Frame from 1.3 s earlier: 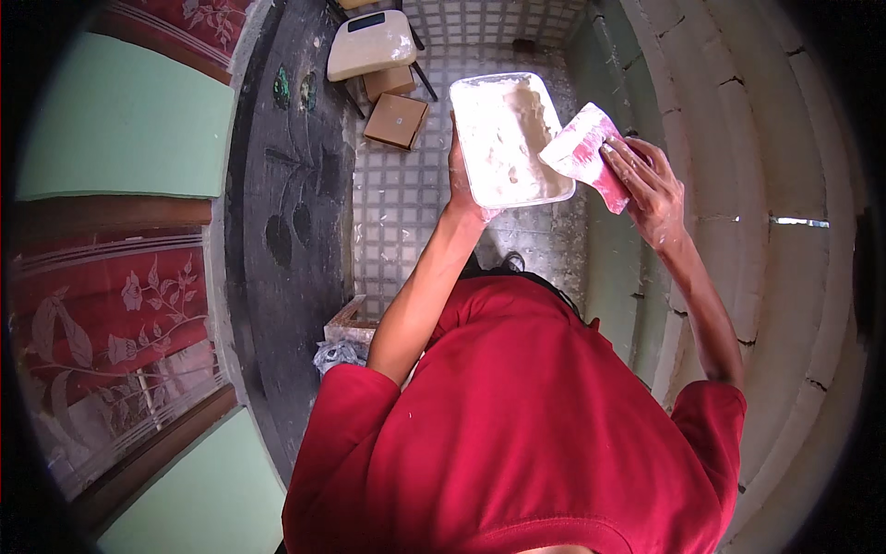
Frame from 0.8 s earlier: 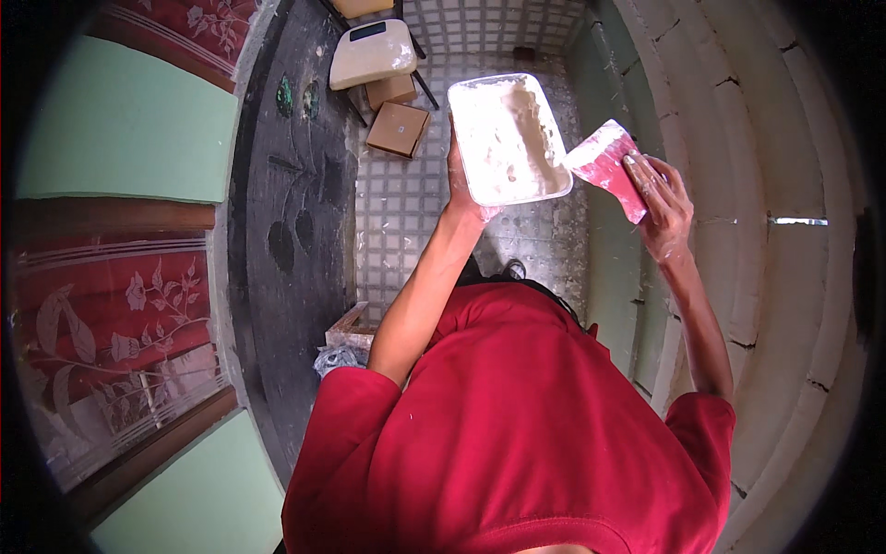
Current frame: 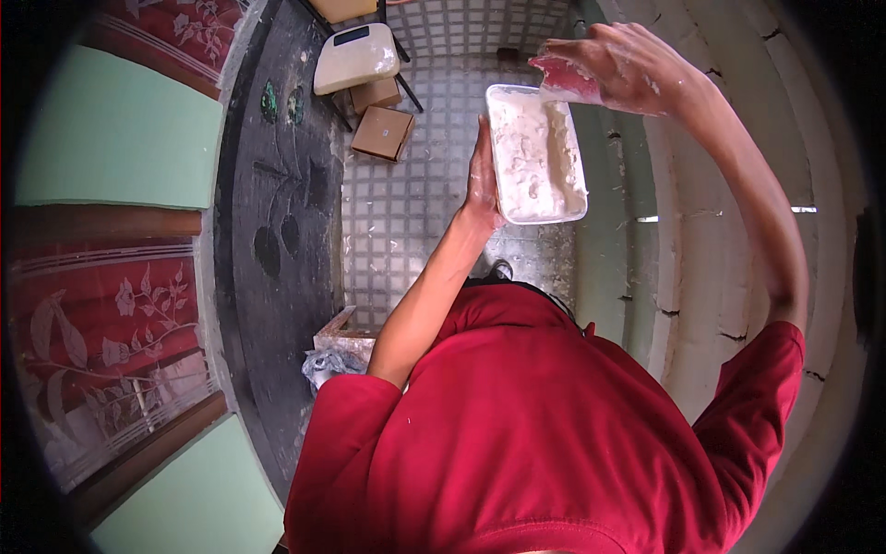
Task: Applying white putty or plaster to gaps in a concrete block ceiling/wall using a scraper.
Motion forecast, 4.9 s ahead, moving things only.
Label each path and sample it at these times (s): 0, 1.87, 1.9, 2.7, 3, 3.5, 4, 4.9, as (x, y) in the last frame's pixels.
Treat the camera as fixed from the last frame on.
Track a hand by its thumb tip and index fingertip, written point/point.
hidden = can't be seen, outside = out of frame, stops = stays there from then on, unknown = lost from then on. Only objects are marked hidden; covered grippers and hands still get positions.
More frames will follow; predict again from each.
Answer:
white plastic tub of putty: (536, 155) (578, 163) (577, 162) (564, 147) (590, 136) (634, 146) (665, 153) outside
red plastic scraper: (568, 75) (610, 153) (607, 148) (611, 160) (625, 149) (673, 133) (711, 156) outside
left hand: (479, 117)/(541, 112) (529, 125)/(584, 130) (530, 125)/(583, 130) (517, 118)/(563, 115) (557, 108)/(595, 107) (609, 121)/(633, 118) (642, 122)/(670, 119) outside
right hand: (599, 91)/(553, 51) (620, 164)/(587, 148) (621, 157)/(589, 138) (611, 145)/(598, 125) (635, 138)/(617, 133) (679, 130)/(670, 100) (716, 164)/(716, 137) outside

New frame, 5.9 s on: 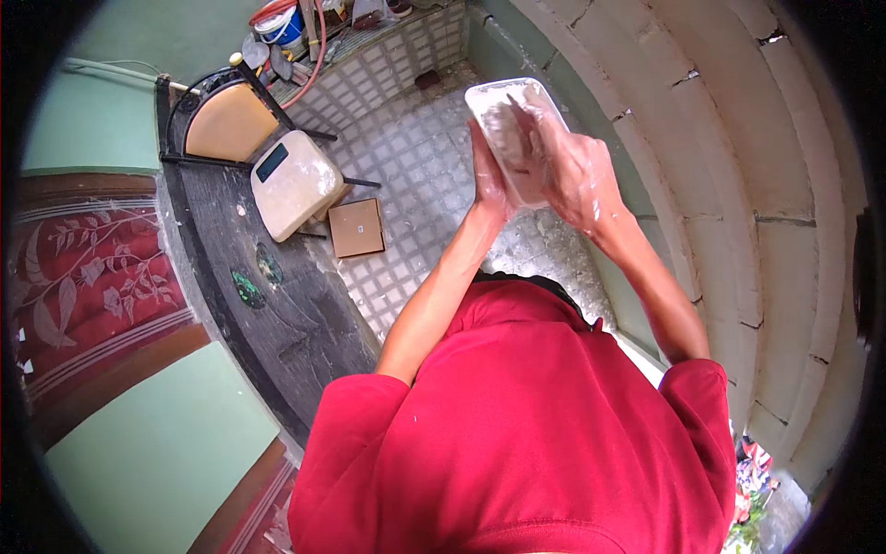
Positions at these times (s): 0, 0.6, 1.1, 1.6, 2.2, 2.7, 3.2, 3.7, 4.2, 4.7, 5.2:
white plastic tub of putty: (519, 143) (478, 96) (461, 92) (470, 78) (503, 115) (536, 149) (462, 117) outside outside outside outside
red plastic scraper: (527, 136) (508, 68) (448, 94) (471, 67) (550, 101) (560, 161) (472, 105) outside outside outside outside
left hand: (462, 122)/(517, 102) (425, 74)/(481, 56) (403, 76)/(459, 60) (408, 61)/(471, 44) (435, 90)/(500, 62) (463, 124)/(529, 106) (381, 104)/(449, 73) outside outside outside outside
right hand: (533, 161)/(529, 115) (512, 73)/(509, 51) (468, 113)/(448, 73) (480, 83)/(463, 38) (558, 122)/(556, 72) (573, 201)/(564, 121) (483, 130)/(464, 47) outside outside unknown

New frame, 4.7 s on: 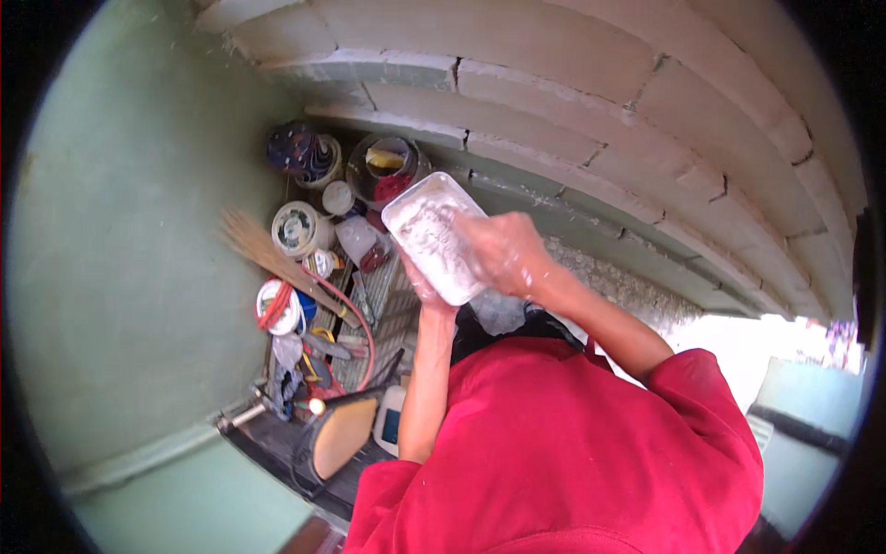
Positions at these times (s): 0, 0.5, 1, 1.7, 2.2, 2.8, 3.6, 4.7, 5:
white plastic tub of putty: (442, 238) (413, 217) (446, 193) (601, 190) (625, 181) (587, 141) (430, 123) (479, 122) (512, 130)
red plastic scraper: (468, 242) (432, 212) (453, 179) (651, 181) (645, 173) (617, 131) (430, 100) (486, 98) (522, 119)
left hand: (394, 246)/(425, 213) (377, 210)/(410, 188) (407, 179)/(442, 163) (573, 163)/(599, 160) (590, 156)/(621, 153) (551, 118)/(587, 113) (397, 100)/(438, 99) (440, 97)/(483, 93) (475, 108)/(515, 104)
right hand: (470, 249)/(451, 214) (425, 214)/(428, 190) (455, 193)/(456, 164) (659, 189)/(660, 179) (692, 178)/(682, 173) (621, 133)/(618, 129) (423, 107)/(434, 106) (485, 99)/(497, 103) (525, 119)/(532, 122)

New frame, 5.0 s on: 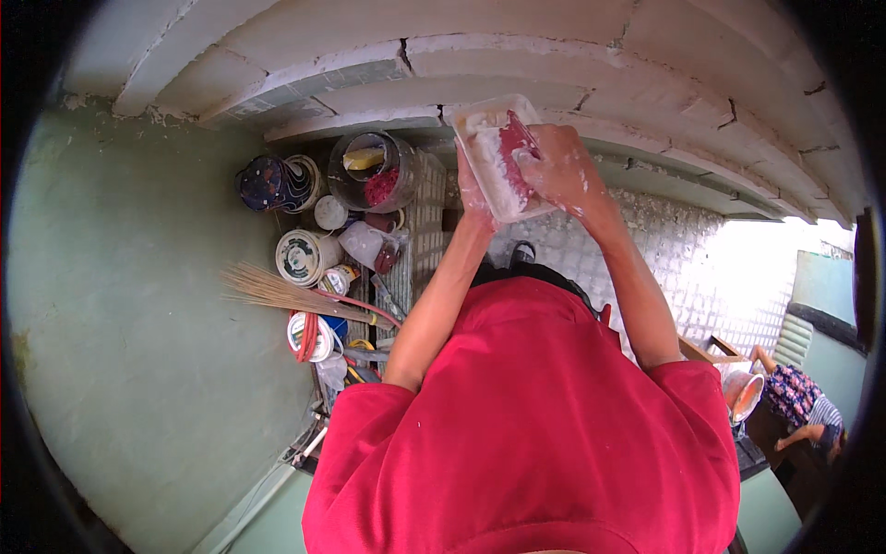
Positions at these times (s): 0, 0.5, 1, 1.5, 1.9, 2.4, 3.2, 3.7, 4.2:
white plastic tub of putty: (505, 158) (543, 161) (560, 166) (543, 168) (552, 172) (506, 173) (373, 187) (363, 169) (359, 165)
red plastic scraper: (516, 150) (575, 143) (549, 150) (567, 149) (568, 159) (557, 162) (420, 193) (408, 121) (401, 82)
left hand: (451, 139)/(501, 118) (491, 139)/(537, 120) (508, 140)/(557, 126) (492, 145)/(541, 126) (496, 151)/(547, 133) (448, 155)/(502, 126) (332, 174)/(376, 147) (326, 163)/(353, 142) (319, 159)/(349, 137)
right hand: (521, 153)/(530, 148) (575, 147)/(576, 139) (553, 158)/(561, 154) (571, 159)/(573, 147) (574, 170)/(573, 159) (563, 170)/(561, 167) (423, 202)/(423, 186) (406, 120)/(412, 114) (388, 72)/(397, 66)

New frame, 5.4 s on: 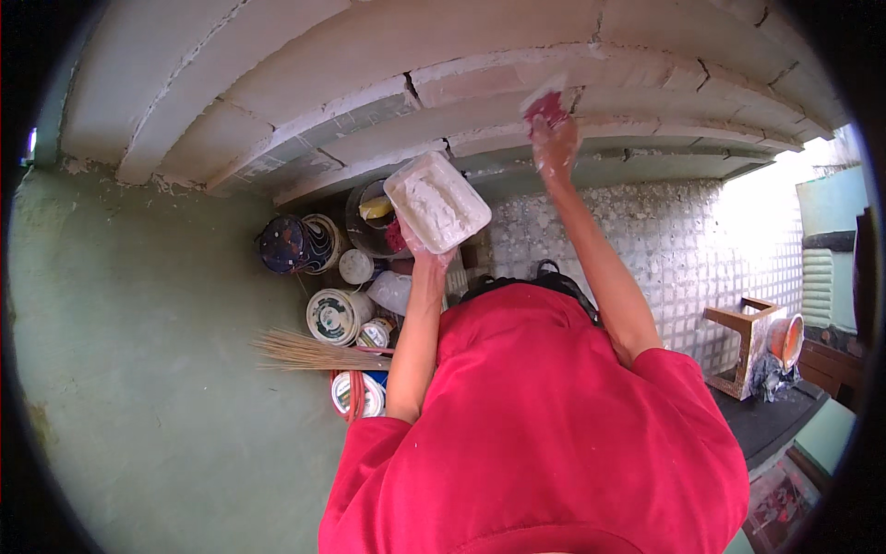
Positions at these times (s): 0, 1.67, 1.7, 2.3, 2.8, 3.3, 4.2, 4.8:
white plastic tub of putty: (438, 202) (385, 236) (387, 236) (402, 228) (398, 226) (393, 218) (356, 230) (355, 231)
red plastic scraper: (545, 105) (486, 109) (488, 105) (516, 113) (528, 109) (514, 91) (457, 98) (438, 97)
left hand: (398, 201)/(419, 177) (352, 238)/(371, 213) (352, 238)/(372, 213) (366, 233)/(385, 206) (365, 230)/(384, 203) (360, 219)/(380, 192) (329, 233)/(343, 211) (328, 231)/(346, 210)
right hand: (535, 119)/(535, 120) (482, 119)/(488, 105) (489, 112)/(496, 97) (515, 121)/(520, 108) (525, 118)/(533, 110) (515, 98)/(524, 88) (458, 115)/(449, 89) (437, 114)/(430, 91)

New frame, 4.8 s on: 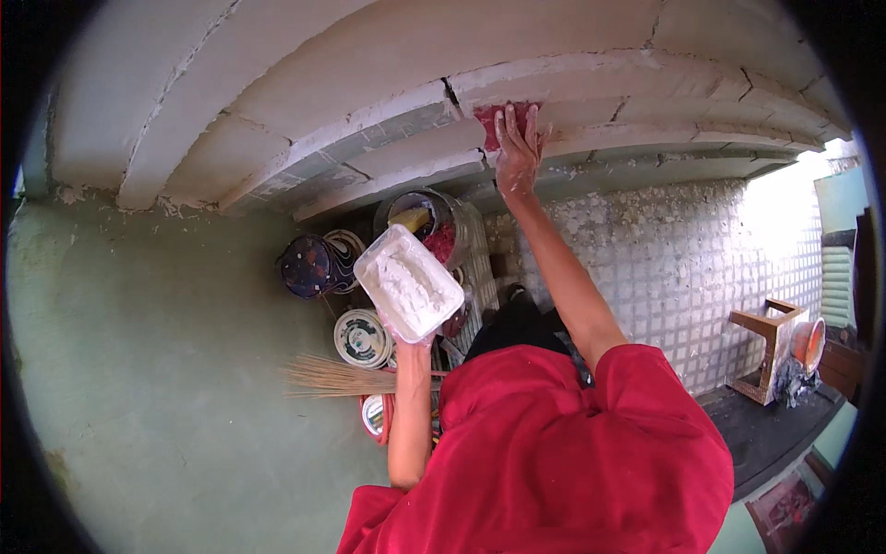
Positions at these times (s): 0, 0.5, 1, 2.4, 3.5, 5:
white plastic tub of putty: (408, 284) (396, 282) (396, 289) (557, 274) (675, 244) (651, 261)
red plastic scraper: (505, 120) (582, 106) (474, 124) (705, 134) (750, 129) (764, 130)
left hand: (376, 285)/(395, 258) (367, 284)/(389, 256) (366, 291)/(391, 261) (535, 273)/(555, 238) (668, 239)/(669, 209) (640, 258)/(649, 222)
right hand: (503, 141)/(497, 113) (577, 135)/(584, 94) (497, 168)/(486, 120) (700, 148)/(701, 128) (747, 142)/(748, 125) (761, 145)/(767, 126)

